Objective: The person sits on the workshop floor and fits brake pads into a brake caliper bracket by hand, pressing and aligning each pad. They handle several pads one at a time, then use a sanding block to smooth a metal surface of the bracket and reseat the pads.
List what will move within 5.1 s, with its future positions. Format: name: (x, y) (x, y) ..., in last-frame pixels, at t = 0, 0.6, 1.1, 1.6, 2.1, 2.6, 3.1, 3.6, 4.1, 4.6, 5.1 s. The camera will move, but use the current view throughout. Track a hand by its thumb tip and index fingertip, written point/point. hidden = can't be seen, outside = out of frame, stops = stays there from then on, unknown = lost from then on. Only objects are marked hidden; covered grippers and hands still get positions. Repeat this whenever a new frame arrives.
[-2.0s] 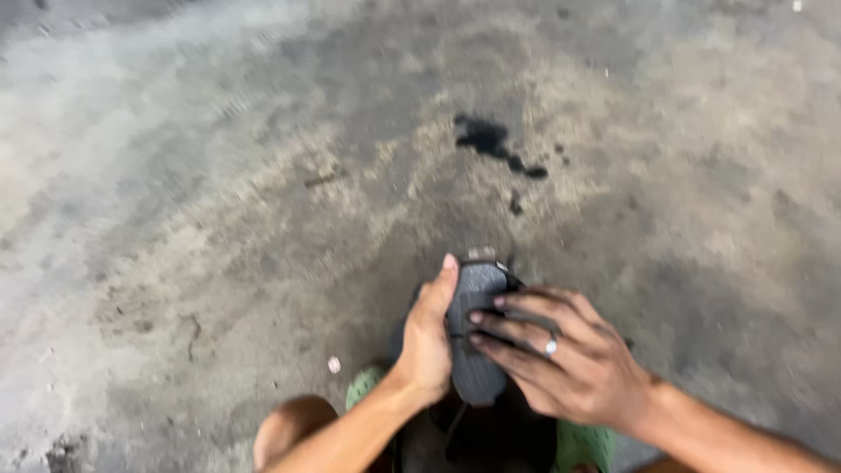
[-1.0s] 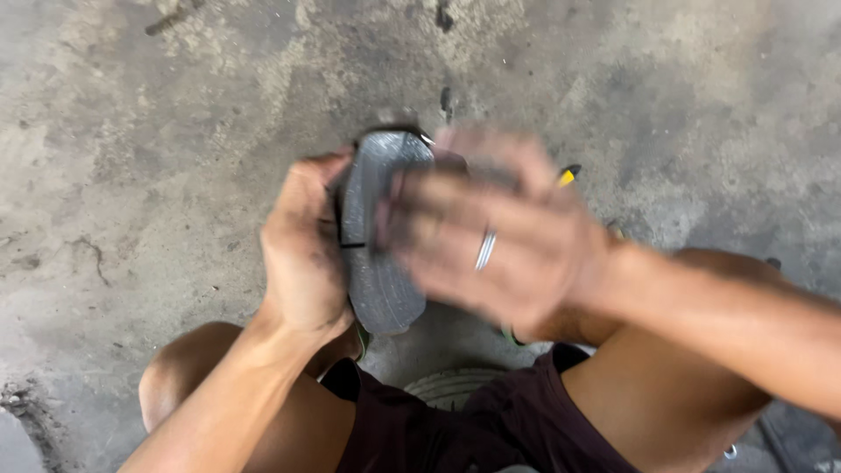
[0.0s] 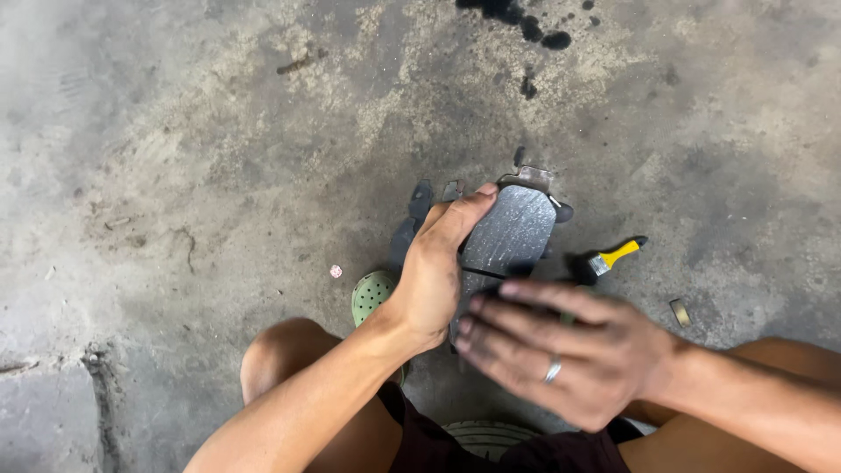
dark grey brake pad with metal clip: (499, 258) (503, 252) (495, 264) (496, 266) (502, 259) (512, 258) (512, 260) (471, 258) (341, 172) (446, 224) (541, 221)
folded dark sandpaper piece: (476, 315) (494, 307) (510, 255) (511, 260) (623, 153) (595, 207) (591, 218) (556, 183) (433, 214) (485, 224) hidden
left hand: (463, 197)/(494, 192) (471, 193)/(496, 188) (471, 202)/(496, 202) (471, 217)/(489, 206) (489, 203)/(532, 221) (538, 252)/(553, 216) (531, 252)/(553, 214) (470, 199)/(460, 162) (394, 149)/(373, 120) (460, 209)/(431, 156) (551, 276)/(521, 203)
right hand: (498, 354)/(476, 324) (502, 356)/(482, 324) (509, 292)/(495, 285) (521, 307)/(504, 274) (607, 183)/(615, 180) (586, 212)/(610, 181) (574, 220)/(592, 195) (542, 209)/(536, 168) (459, 248)/(414, 226) (514, 197)/(443, 236) (588, 226)/(530, 193)

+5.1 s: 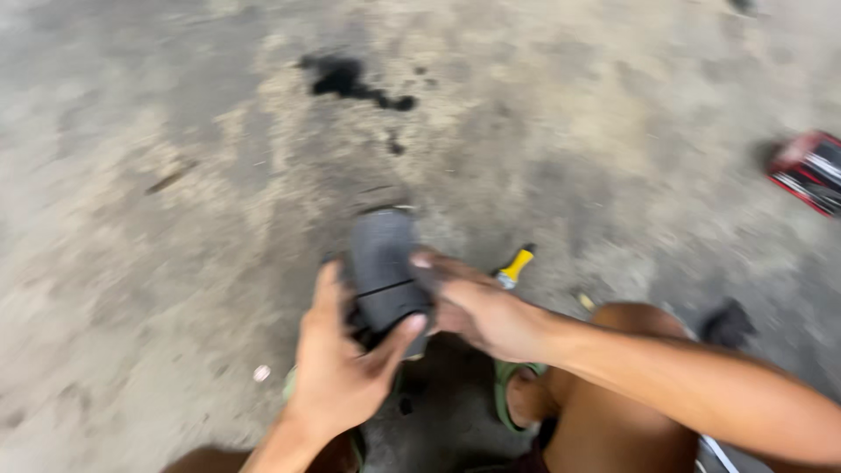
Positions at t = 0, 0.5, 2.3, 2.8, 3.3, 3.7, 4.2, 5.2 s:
dark grey brake pad with metal clip: (388, 279) (400, 277) hidden hidden hidden (321, 279) (256, 328) (283, 319)
folded dark sandpaper piece: hidden hidden hidden hidden hidden (400, 307) (376, 348) (381, 364)
left hand: (411, 323)/(366, 268) (410, 319)/(380, 257) unknown
right hand: (419, 272)/(378, 255) (416, 355)/(383, 255) unknown

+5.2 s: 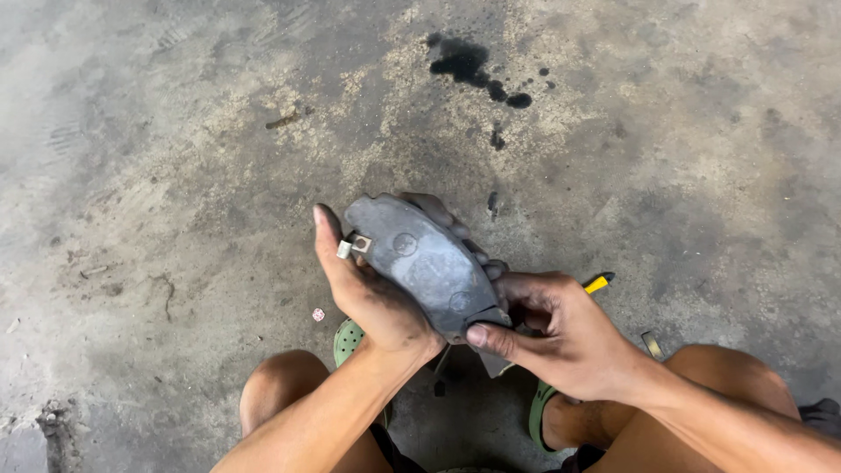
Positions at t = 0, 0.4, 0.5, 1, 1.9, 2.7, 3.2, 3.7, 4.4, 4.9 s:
dark grey brake pad with metal clip: (424, 267) (427, 265) (426, 266) (423, 265) (417, 271) (436, 274) (423, 272) (413, 273) (416, 287) (405, 281)
folded dark sandpaper piece: (491, 340) (498, 346) (496, 341) (497, 343) (524, 331) (503, 348) (512, 347) (493, 331) (489, 343) (483, 352)
left hand: (313, 219)/(416, 211) (328, 208)/(423, 209) (328, 212)/(422, 210) (327, 214)/(417, 211) (312, 219)/(421, 217) (342, 222)/(434, 220) (320, 229)/(415, 221) (310, 261)/(424, 243) (352, 288)/(439, 257) (329, 282)/(419, 250)
right hand: (478, 336)/(470, 324) (485, 344)/(478, 328) (482, 338)/(480, 326) (484, 329)/(477, 316) (510, 322)/(522, 314) (484, 338)/(493, 320) (497, 339)/(515, 329) (492, 326)/(502, 301) (488, 326)/(493, 322) (481, 341)/(484, 324)

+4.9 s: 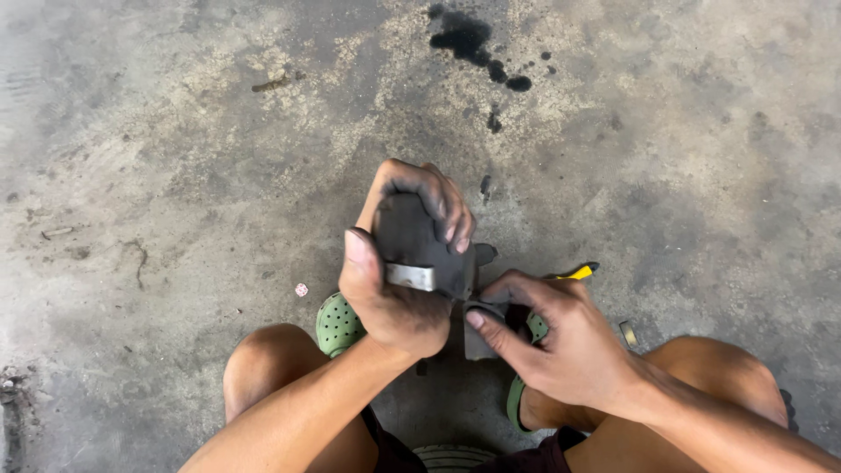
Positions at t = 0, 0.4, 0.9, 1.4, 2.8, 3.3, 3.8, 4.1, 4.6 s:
dark grey brake pad with metal clip: (420, 247) (396, 242) (415, 254) (436, 263) (410, 255) (412, 256) (415, 258) (414, 253) (417, 242)
folded dark sandpaper piece: (484, 328) (492, 278) (489, 283) (491, 285) (485, 292) (484, 292) (485, 293) (499, 259) (498, 291)
left hand: (344, 241)/(431, 218) (304, 239)/(409, 216) (339, 261)/(428, 225) (387, 274)/(450, 224) (342, 262)/(418, 222) (339, 262)/(416, 223) (356, 269)/(424, 226) (336, 253)/(419, 226) (329, 196)/(425, 212)
right hand: (481, 317)/(485, 301) (508, 305)/(492, 263) (488, 294)/(501, 312) (491, 295)/(513, 305) (487, 300)/(500, 310) (485, 302)/(499, 310) (487, 296)/(499, 309) (508, 269)/(507, 261) (504, 311)/(496, 278)

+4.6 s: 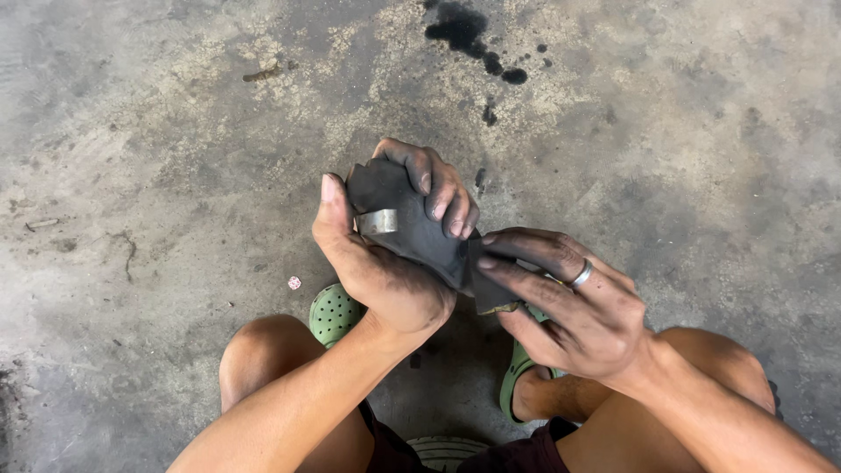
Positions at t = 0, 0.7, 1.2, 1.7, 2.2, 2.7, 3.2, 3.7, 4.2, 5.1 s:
dark grey brake pad with metal clip: (411, 227) (420, 228) (424, 225) (429, 224) (423, 221) (402, 217) (401, 214) (402, 215) (386, 209) (424, 218)
folded dark sandpaper piece: (493, 279) (485, 298) (504, 279) (514, 318) (495, 297) (485, 292) (484, 280) (471, 287) (500, 251) (481, 292)
left hand: (321, 180)/(419, 198) (334, 164)/(428, 199) (340, 160)/(433, 195) (341, 157)/(437, 195) (325, 160)/(426, 191) (301, 169)/(380, 160) (303, 164)/(384, 167) (296, 164)/(384, 170) (277, 170)/(369, 168) (336, 168)/(425, 190)
right hand: (499, 299)/(491, 265) (484, 328)/(483, 305) (481, 323)/(478, 305) (521, 315)/(505, 307) (506, 301)/(518, 284) (497, 298)/(500, 277) (501, 292)/(493, 263) (495, 289)/(485, 263) (509, 278)/(493, 251) (471, 303)/(475, 287)

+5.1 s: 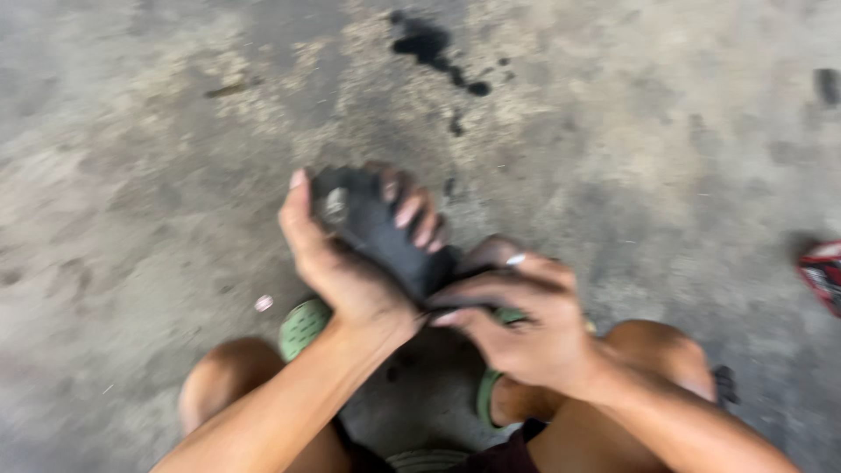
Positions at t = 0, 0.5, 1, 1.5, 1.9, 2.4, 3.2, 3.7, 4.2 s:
dark grey brake pad with metal clip: (384, 234) (343, 240) (354, 244) (358, 246) (372, 246) (388, 259) (360, 239) (359, 239) (371, 248)
folded dark sandpaper piece: (444, 305) (422, 327) (420, 332) (429, 332) (485, 278) (504, 279) (467, 296) (454, 308) (463, 283)
left hand: (291, 187)/(383, 206) (292, 189)/(355, 222) (289, 177)/(375, 217) (265, 194)/(376, 218) (264, 195)/(369, 212) (270, 174)/(378, 213) (233, 203)/(355, 202) (234, 205)/(349, 202) (256, 207)/(367, 208)
right hand: (435, 316)/(438, 300) (427, 336)/(427, 322) (431, 334)/(429, 319) (435, 342)/(434, 324) (479, 292)/(477, 269) (484, 292)/(497, 269) (457, 279)/(481, 293) (446, 278)/(471, 297) (458, 264)/(476, 274)

